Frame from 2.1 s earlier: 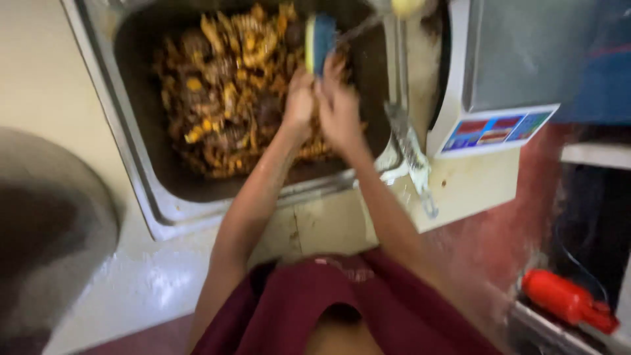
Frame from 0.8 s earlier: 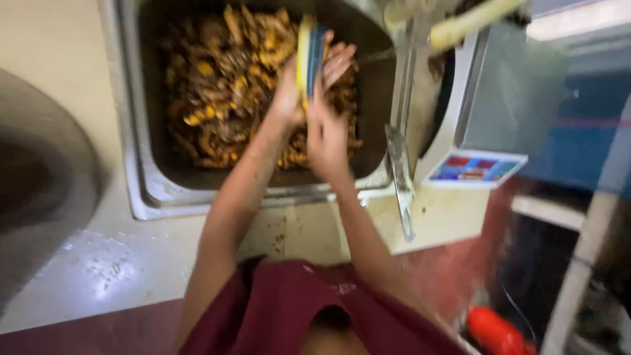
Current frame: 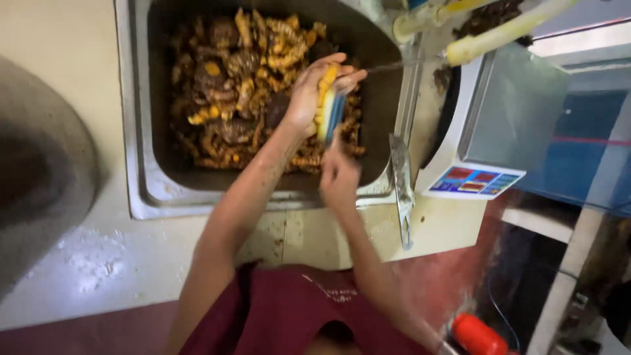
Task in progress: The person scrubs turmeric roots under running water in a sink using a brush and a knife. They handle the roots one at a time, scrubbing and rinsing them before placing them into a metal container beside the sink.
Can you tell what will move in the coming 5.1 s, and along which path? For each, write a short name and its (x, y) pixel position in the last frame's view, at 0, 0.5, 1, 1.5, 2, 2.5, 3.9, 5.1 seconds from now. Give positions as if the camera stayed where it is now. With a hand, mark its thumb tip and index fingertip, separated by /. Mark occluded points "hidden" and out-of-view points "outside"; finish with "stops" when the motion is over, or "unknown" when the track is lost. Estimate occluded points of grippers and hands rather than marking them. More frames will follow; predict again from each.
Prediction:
blue scrub brush with yellow bristles: (331, 130) (381, 63) (388, 87) (408, 113) (393, 145) (405, 144) (364, 134) (367, 176)
long turmeric root: (323, 91) (341, 80) (353, 92) (367, 80) (379, 70) (392, 66) (366, 79) (388, 80)
left hand: (327, 66)/(343, 57) (343, 55)/(355, 41) (358, 56)/(383, 60) (379, 40)/(396, 49) (381, 49)/(396, 45) (394, 56)/(406, 42) (367, 51)/(382, 73) (405, 35)/(407, 69)
right hand: (330, 157)/(337, 129) (379, 92)/(369, 98) (369, 103)/(381, 74) (379, 123)/(391, 94) (370, 150)/(377, 122) (381, 135)/(365, 137) (339, 139)/(349, 111) (379, 101)/(381, 105)

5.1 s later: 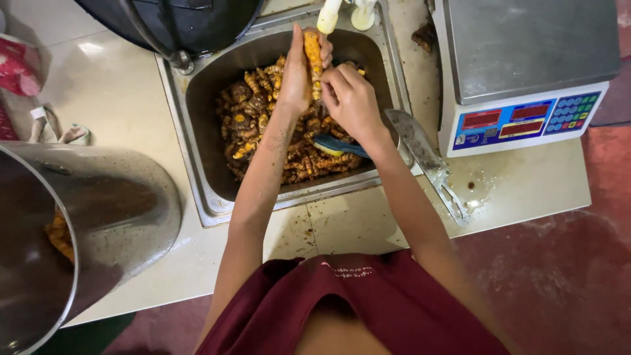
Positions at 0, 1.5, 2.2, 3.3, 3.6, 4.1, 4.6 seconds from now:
blue scrub brush with yellow bristles: (343, 147) (335, 141) (361, 152) (365, 141) (356, 150) (363, 139) (378, 135)
left hand: (297, 27)/(321, 48) (298, 49)/(325, 40) (327, 45)/(339, 55) (68, 187)/(62, 216) (260, 125)/(247, 128) (336, 158)/(340, 147) (331, 128)/(332, 120)
right hand: (325, 82)/(326, 84) (333, 147)/(330, 131) (353, 152)/(359, 129) (364, 146)/(370, 126) (358, 154)/(363, 134) (366, 148)/(370, 129) (373, 147)/(383, 128)

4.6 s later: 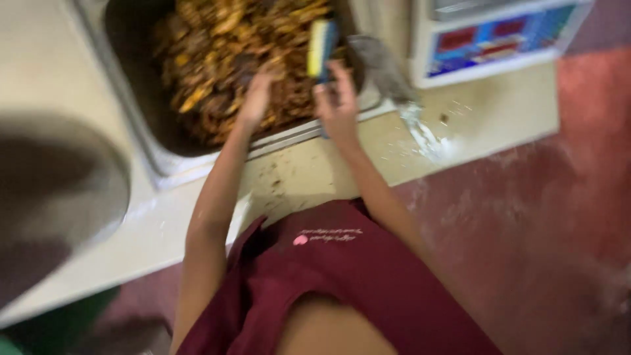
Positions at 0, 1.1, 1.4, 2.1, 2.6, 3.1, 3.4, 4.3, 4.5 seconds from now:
blue scrub brush with yellow bristles: (322, 67) (273, 46) (272, 14) (297, 87) (305, 68) (263, 26) (273, 32) (269, 17) (267, 24)
long turmeric root: (276, 71) outside outside (244, 0) (238, 3) (244, 15) (255, 11) (256, 27) (255, 34)
left hand: (279, 68)/(281, 59) outside outside outside outside outside outside outside outside
right hand: (323, 84)/(333, 60) (274, 60)/(269, 15) (266, 40)/outside (298, 100)/(298, 73) (298, 95)/(317, 55) (271, 46)/outside (275, 48)/(276, 7) (265, 48)/(253, 22) (266, 41)/(265, 0)

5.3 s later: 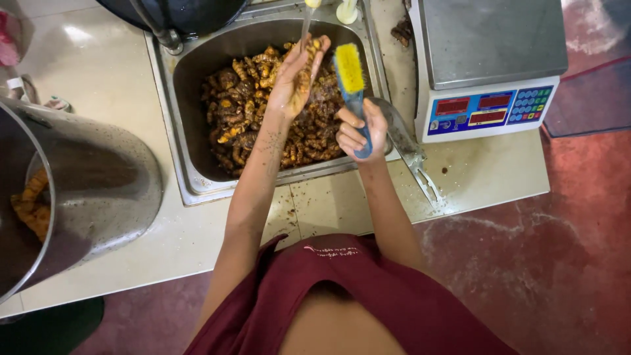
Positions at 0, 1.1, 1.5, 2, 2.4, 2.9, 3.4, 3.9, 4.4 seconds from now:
blue scrub brush with yellow bristles: (353, 91) (323, 58) (305, 88) (309, 61) (320, 56) (298, 93) (318, 45) (304, 98) (320, 52)
long turmeric root: (307, 67) (310, 88) (303, 83) (295, 75) (298, 65) (287, 42) (303, 75) (293, 65) (300, 76)
left hand: (310, 55)/(313, 35) (295, 56)/(311, 54) (302, 43)/(309, 43) (289, 51)/(297, 38) (298, 41)/(295, 29) (289, 38)/(291, 26) (296, 51)/(303, 39) (288, 60)/(294, 44) (299, 50)/(300, 50)
right hand: (360, 102)/(350, 98) (314, 81)/(313, 66) (307, 97)/(307, 78) (305, 76)/(310, 49) (325, 65)/(321, 36) (302, 104)/(307, 75) (306, 67)/(311, 37) (298, 98)/(301, 73) (313, 60)/(319, 36)

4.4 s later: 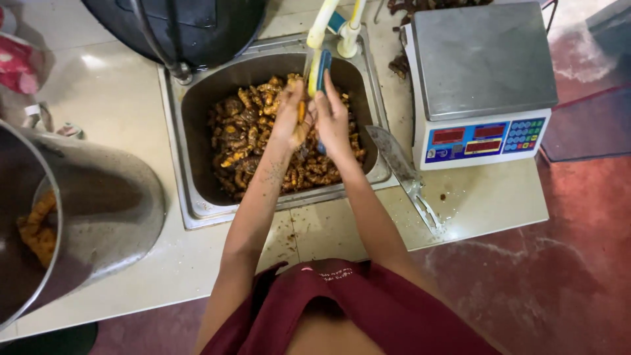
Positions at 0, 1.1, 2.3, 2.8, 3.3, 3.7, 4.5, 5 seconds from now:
blue scrub brush with yellow bristles: (320, 87) (314, 90) (302, 124) (321, 85) (306, 124) (316, 116) (314, 129) (305, 126)
long turmeric root: (302, 106) (299, 104) (282, 93) (309, 113) (291, 78) (298, 89) (303, 72) (294, 71)
left hand: (301, 82)/(303, 83) (294, 82)/(298, 74) (269, 74)/(291, 69) (296, 77)/(315, 83) (285, 60)/(304, 61) (290, 68)/(312, 68) (291, 52)/(317, 64) (291, 56)/(300, 71)
right hand: (314, 94)/(320, 72) (314, 97)/(317, 75) (307, 134)/(307, 107) (314, 103)/(320, 76) (307, 126)/(308, 100) (315, 119)/(318, 94) (311, 125)/(313, 99) (308, 128)/(312, 110)

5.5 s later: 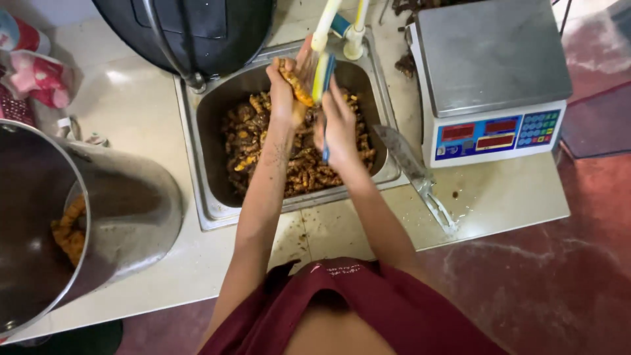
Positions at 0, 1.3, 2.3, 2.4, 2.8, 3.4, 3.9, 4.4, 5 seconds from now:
blue scrub brush with yellow bristles: (324, 95) (329, 141) (318, 122) (328, 104) (339, 95) (354, 78) (345, 71) (347, 96) (350, 88)
long turmeric root: (296, 85) (311, 88) (306, 77) (317, 100) (320, 97) (313, 102) (306, 91) (314, 82) (324, 93)
left hand: (277, 54)/(290, 70) (304, 53)/(314, 64) (305, 65)/(308, 70) (301, 66)/(311, 77) (307, 62)/(313, 73) (320, 78)/(328, 72) (289, 74)/(305, 59) (294, 66)/(302, 62) (317, 87)/(320, 77)
right hand: (324, 96)/(325, 75) (330, 146)/(335, 119) (319, 124)/(319, 108) (323, 106)/(326, 90) (341, 97)/(347, 78) (325, 92)/(369, 54) (321, 79)/(358, 53) (331, 113)/(354, 82) (332, 95)/(358, 74)

